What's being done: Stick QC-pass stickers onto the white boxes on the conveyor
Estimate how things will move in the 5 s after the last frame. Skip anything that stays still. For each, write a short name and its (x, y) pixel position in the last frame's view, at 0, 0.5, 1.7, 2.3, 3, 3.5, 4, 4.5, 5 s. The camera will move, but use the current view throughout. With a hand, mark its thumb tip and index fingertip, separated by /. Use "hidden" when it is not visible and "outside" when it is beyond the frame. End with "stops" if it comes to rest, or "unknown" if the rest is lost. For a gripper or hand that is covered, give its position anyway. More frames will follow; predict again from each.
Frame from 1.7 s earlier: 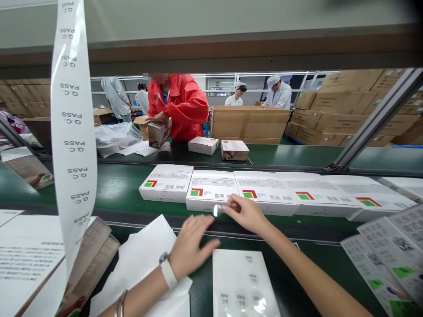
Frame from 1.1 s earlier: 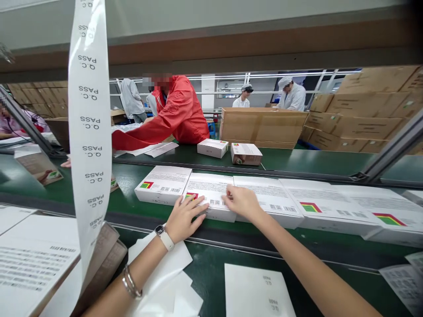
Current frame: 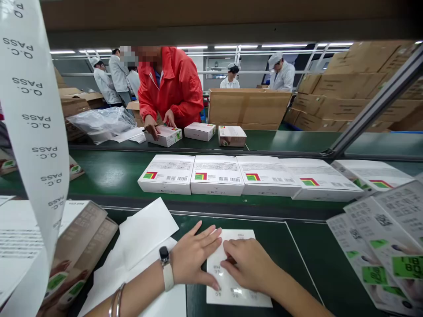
left hand: (220, 295)/(228, 239) (203, 241)/(209, 209) (171, 188)/(173, 176) (234, 277)/(233, 239) (182, 184)/(183, 174) (170, 186)/(178, 180) (166, 182)/(169, 178) (208, 232)/(214, 215) (240, 282)/(239, 237)
right hand: (227, 262)/(232, 260) (210, 197)/(218, 198) (219, 194)/(227, 196) (247, 232)/(255, 234) (194, 177)/(203, 179) (187, 172)/(193, 172) (171, 184)/(175, 174) (249, 228)/(251, 233) (247, 251)/(257, 253)

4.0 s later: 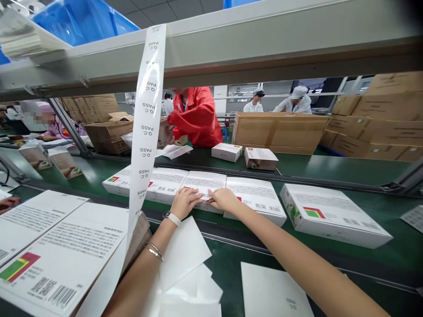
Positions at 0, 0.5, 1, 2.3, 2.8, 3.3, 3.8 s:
clear round QC sticker: hidden hidden hidden (204, 200) (193, 199) hidden hidden
left hand: (200, 200)/(203, 196) (251, 266)/(255, 246) outside/(286, 281) (195, 206)/(200, 198) (191, 198)/(188, 198) (183, 199)/(181, 196) (244, 271)/(246, 240)
right hand: (206, 203)/(208, 193) (300, 272)/(303, 279) (301, 302)/(315, 310) (210, 197)/(218, 200) (199, 196)/(206, 196) (210, 193)/(217, 195) (283, 269)/(294, 274)

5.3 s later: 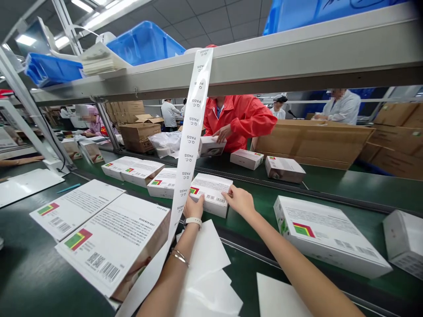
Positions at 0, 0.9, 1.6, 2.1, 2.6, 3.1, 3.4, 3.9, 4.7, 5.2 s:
white product box: (211, 193) (217, 182) (217, 182) (217, 182) (217, 182) (217, 182) (217, 182) (217, 182) hidden hidden
white product box: (405, 242) (405, 242) (405, 242) (405, 242) (405, 242) (405, 242) (405, 242) (405, 242) (335, 231) (327, 225)
clear round QC sticker: hidden hidden (279, 231) (261, 219) hidden hidden hidden hidden hidden hidden
left hand: (201, 195)/(190, 191) outside/(317, 316) (267, 243)/(266, 228) (258, 216)/(253, 207) (248, 218)/(243, 205) (267, 272)/(276, 251) outside (295, 316)/(304, 305) (334, 223)/(319, 205) (313, 237)/(306, 218)
right hand: (224, 194)/(229, 196) outside (289, 236)/(301, 242) (265, 217)/(275, 220) (253, 228)/(251, 210) (312, 294)/(312, 300) outside outside (360, 255)/(371, 262) (318, 240)/(326, 242)

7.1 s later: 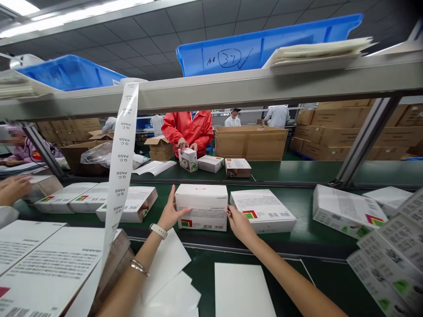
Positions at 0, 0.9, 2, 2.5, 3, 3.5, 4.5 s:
white product box: (202, 207) (142, 203) stops
white product box: (262, 210) (262, 210) (262, 210) (262, 210) (196, 203) (202, 200) (144, 198)
left hand: (188, 206)/(175, 186) (239, 304)/(249, 295) (218, 213)/(216, 207) (216, 215)/(210, 205) (186, 205)/(183, 205) (190, 205)/(176, 187) (253, 251)/(253, 241)
right hand: (228, 213)/(223, 204) outside (223, 213)/(229, 213) (228, 209)/(232, 210) (212, 203)/(215, 210) (230, 227)/(228, 211) outside

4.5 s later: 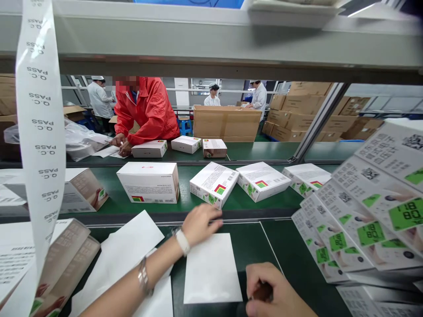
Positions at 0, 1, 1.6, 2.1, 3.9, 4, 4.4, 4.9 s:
white product box: (214, 184) (216, 186) (192, 179) (135, 203) stops
QC-pass sticker sheet: hidden hidden hidden hidden hidden (180, 238) (202, 261) (200, 274)
clear round QC sticker: (242, 309) (239, 209) (206, 198) hidden hidden hidden hidden hidden
left hand: (221, 221)/(222, 212) (222, 179)/(220, 170) (206, 194)/(206, 183) (200, 202)/(199, 187) unknown
right hand: (243, 306)/(251, 300) (244, 206)/(249, 210) (209, 196)/(216, 197) (209, 193)/(213, 192) (225, 237)/(219, 229) (218, 235)/(211, 231) (215, 240)/(222, 245) (222, 246)/(225, 250)

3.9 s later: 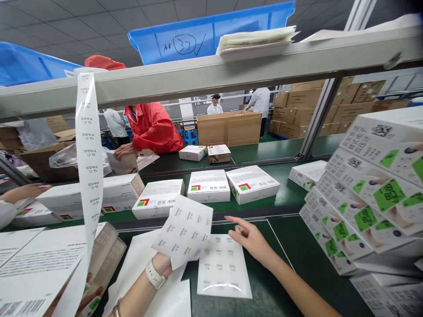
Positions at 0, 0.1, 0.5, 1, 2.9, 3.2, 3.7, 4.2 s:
QC-pass sticker sheet: hidden (192, 235) (212, 254) (213, 269) (204, 247) stops
clear round QC sticker: hidden hidden hidden hidden (216, 197) (208, 198) (197, 201) hidden
right hand: (229, 232)/(225, 226) (222, 229)/(218, 227) (219, 233)/(227, 238) (229, 241)/(233, 245) (219, 194)/(224, 195) (212, 196)/(217, 197) (202, 197)/(207, 200) (204, 192)/(208, 195)

